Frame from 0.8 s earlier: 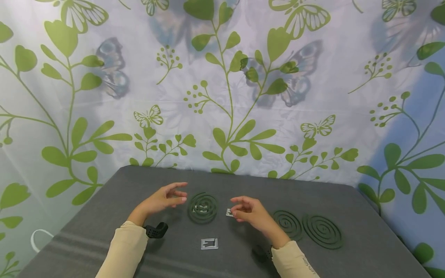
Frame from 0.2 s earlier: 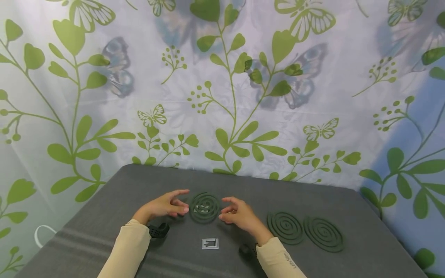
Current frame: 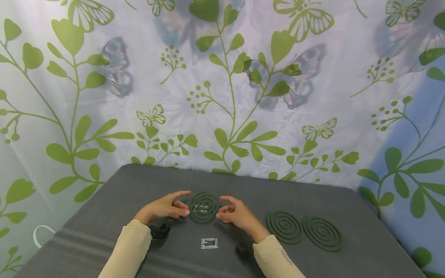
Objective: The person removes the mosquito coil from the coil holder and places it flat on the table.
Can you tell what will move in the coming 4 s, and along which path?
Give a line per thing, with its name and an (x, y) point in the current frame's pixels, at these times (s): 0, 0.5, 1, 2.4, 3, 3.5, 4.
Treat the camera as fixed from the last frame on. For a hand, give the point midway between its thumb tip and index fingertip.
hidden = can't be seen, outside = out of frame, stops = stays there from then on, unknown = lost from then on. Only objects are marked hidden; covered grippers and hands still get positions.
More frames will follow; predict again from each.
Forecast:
dark green spiral mosquito coil: (204, 208) (204, 206) (203, 206) (204, 195) (210, 196) (218, 198) (230, 201)
left hand: (192, 203) (194, 204) (194, 205) (196, 196) (201, 195) (209, 196) (220, 199)
right hand: (221, 208) (220, 206) (218, 206) (220, 197) (225, 197) (233, 200) (244, 203)

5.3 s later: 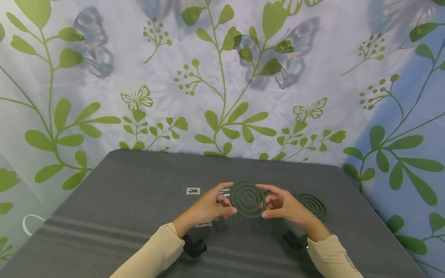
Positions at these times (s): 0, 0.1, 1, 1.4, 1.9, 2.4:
dark green spiral mosquito coil: (248, 199) (249, 200) (264, 212) (270, 218) (275, 225) (278, 232)
left hand: (238, 197) (239, 198) (254, 209) (260, 215) (266, 223) (267, 229)
right hand: (262, 199) (264, 201) (278, 211) (283, 216) (289, 223) (291, 228)

